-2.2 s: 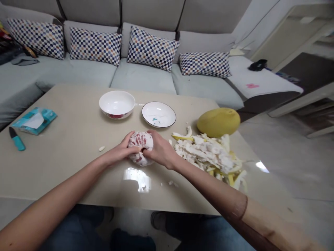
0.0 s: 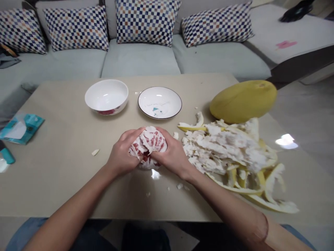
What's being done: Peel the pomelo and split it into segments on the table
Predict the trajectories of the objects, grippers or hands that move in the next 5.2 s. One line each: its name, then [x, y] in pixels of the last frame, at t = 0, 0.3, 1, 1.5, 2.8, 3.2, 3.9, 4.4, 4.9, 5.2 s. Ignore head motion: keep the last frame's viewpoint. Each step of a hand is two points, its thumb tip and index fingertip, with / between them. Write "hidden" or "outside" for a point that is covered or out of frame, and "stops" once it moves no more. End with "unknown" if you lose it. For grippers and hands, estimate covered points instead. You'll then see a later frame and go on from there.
peeled pomelo: [148, 146] [139, 164] [135, 179] [150, 194] [180, 187] [155, 187] [124, 208] [127, 210] stops
small pomelo wedge: hidden hidden hidden [112, 174] [86, 140] [84, 139] [81, 139] stops
small white pith scrap: [95, 152] [95, 152] [95, 152] [95, 152] [95, 152] [95, 152] [98, 159] hidden hidden hidden
left hand: [139, 155]/[143, 129] [130, 170]/[135, 145] [124, 182]/[128, 161] [106, 179]/[109, 149] [77, 141]/[77, 137] [72, 143]/[64, 138] [97, 162]/[101, 159] [204, 129]/[197, 123] [108, 183]/[104, 163] [127, 218]/[122, 186]
right hand: [152, 151]/[150, 130] [144, 167]/[143, 144] [144, 182]/[142, 155] [156, 190]/[151, 168] [187, 189]/[180, 180] [158, 189]/[156, 175] [128, 212]/[136, 185] [134, 213]/[146, 187] [136, 212]/[143, 186] [134, 211]/[142, 184]

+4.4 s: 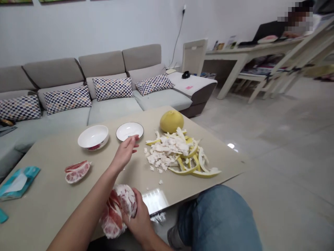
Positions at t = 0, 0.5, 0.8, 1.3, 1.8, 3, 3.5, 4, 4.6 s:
peeled pomelo: [118, 210] [117, 209] [119, 206] [125, 189] [125, 188] [127, 191] [123, 191] [137, 195] [133, 181]
large pomelo chunk: hidden hidden hidden hidden hidden hidden [115, 195] [100, 195] [79, 196]
left hand: [136, 138]/[139, 137] [102, 187]/[98, 182] [116, 205]/[113, 194] [122, 207]/[109, 180] [125, 199]/[116, 178] [117, 201]/[114, 182] [99, 195]/[98, 179] unknown
right hand: [124, 212]/[129, 189] [125, 210]/[127, 189] [123, 208]/[127, 188] [129, 194]/[130, 173] [126, 186]/[129, 175] [133, 185]/[130, 176] [124, 184]/[123, 177] [125, 186]/[118, 191] [122, 174]/[115, 177]

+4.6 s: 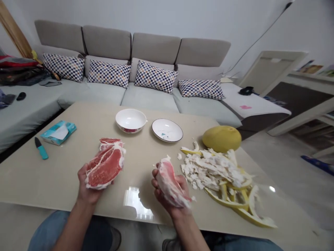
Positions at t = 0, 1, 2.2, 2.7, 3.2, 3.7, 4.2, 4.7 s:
peeled pomelo: [172, 184] [144, 174] [147, 177] [147, 177] [147, 177] [146, 177] [149, 194] [154, 201]
large pomelo chunk: [105, 167] [96, 162] [91, 163] stops
left hand: [91, 161]/[102, 155] [97, 158]/[84, 150] [119, 175]/[126, 171] [130, 182]/[129, 170] [141, 182]/[137, 169] [144, 174]/[142, 165] [146, 190]/[146, 179] [151, 196]/[153, 187]
right hand: [171, 174]/[157, 171] [143, 170]/[145, 156] [170, 128]/[173, 126] unknown

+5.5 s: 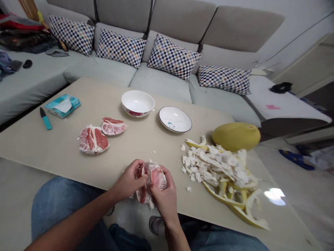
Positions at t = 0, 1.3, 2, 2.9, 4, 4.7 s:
peeled pomelo: [151, 181] [154, 188] [158, 192] [166, 178] [178, 169] [165, 176]
thin pomelo segment: hidden hidden [147, 196] [142, 175] [134, 162] [118, 149]
left hand: [146, 178]/[148, 168] [145, 193]/[150, 180] [150, 194]/[154, 178] [142, 170]/[148, 166] [135, 159]/[133, 154] [123, 149]/[120, 140]
right hand: [151, 181]/[155, 168] [151, 187]/[155, 171] [159, 189]/[159, 170] [168, 172]/[170, 161] [180, 167]/[186, 166] [166, 171]/[169, 166]

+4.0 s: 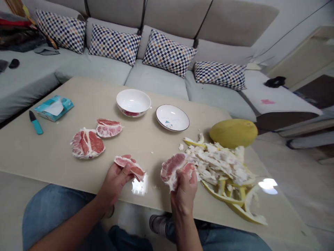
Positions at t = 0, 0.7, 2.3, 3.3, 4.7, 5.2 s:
peeled pomelo: [176, 171] [164, 178] [143, 181] [145, 188] [143, 184] [144, 187]
thin pomelo segment: [130, 167] [114, 152] [115, 157] stops
pink membrane scrap: hidden hidden hidden [161, 183] [201, 166] [201, 166]
left hand: [131, 163]/[129, 157] [119, 152]/[116, 142] unknown
right hand: [178, 168]/[184, 167] [164, 174]/[167, 167] [148, 182]/[150, 178] [167, 178]/[160, 180] [148, 184]/[147, 169] [152, 189]/[148, 174]

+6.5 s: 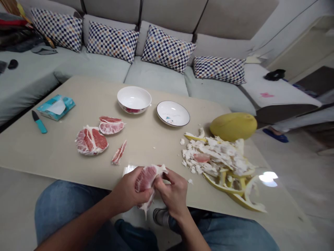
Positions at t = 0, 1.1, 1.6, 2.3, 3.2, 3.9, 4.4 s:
peeled pomelo: [149, 183] [145, 181] [146, 181] [144, 178] [147, 181] [147, 183] [146, 180]
left hand: [149, 191]/[149, 177] [149, 182]/[147, 168] [149, 181]/[148, 169] [148, 180]/[146, 169] [153, 177]/[149, 170] [150, 171]/[148, 172] [147, 172]/[147, 168]
right hand: [158, 175]/[156, 180] [148, 174]/[149, 163] [150, 175]/[149, 163] [151, 175]/[146, 165] [151, 167]/[150, 166] [151, 165]/[150, 168] [154, 164]/[150, 164]

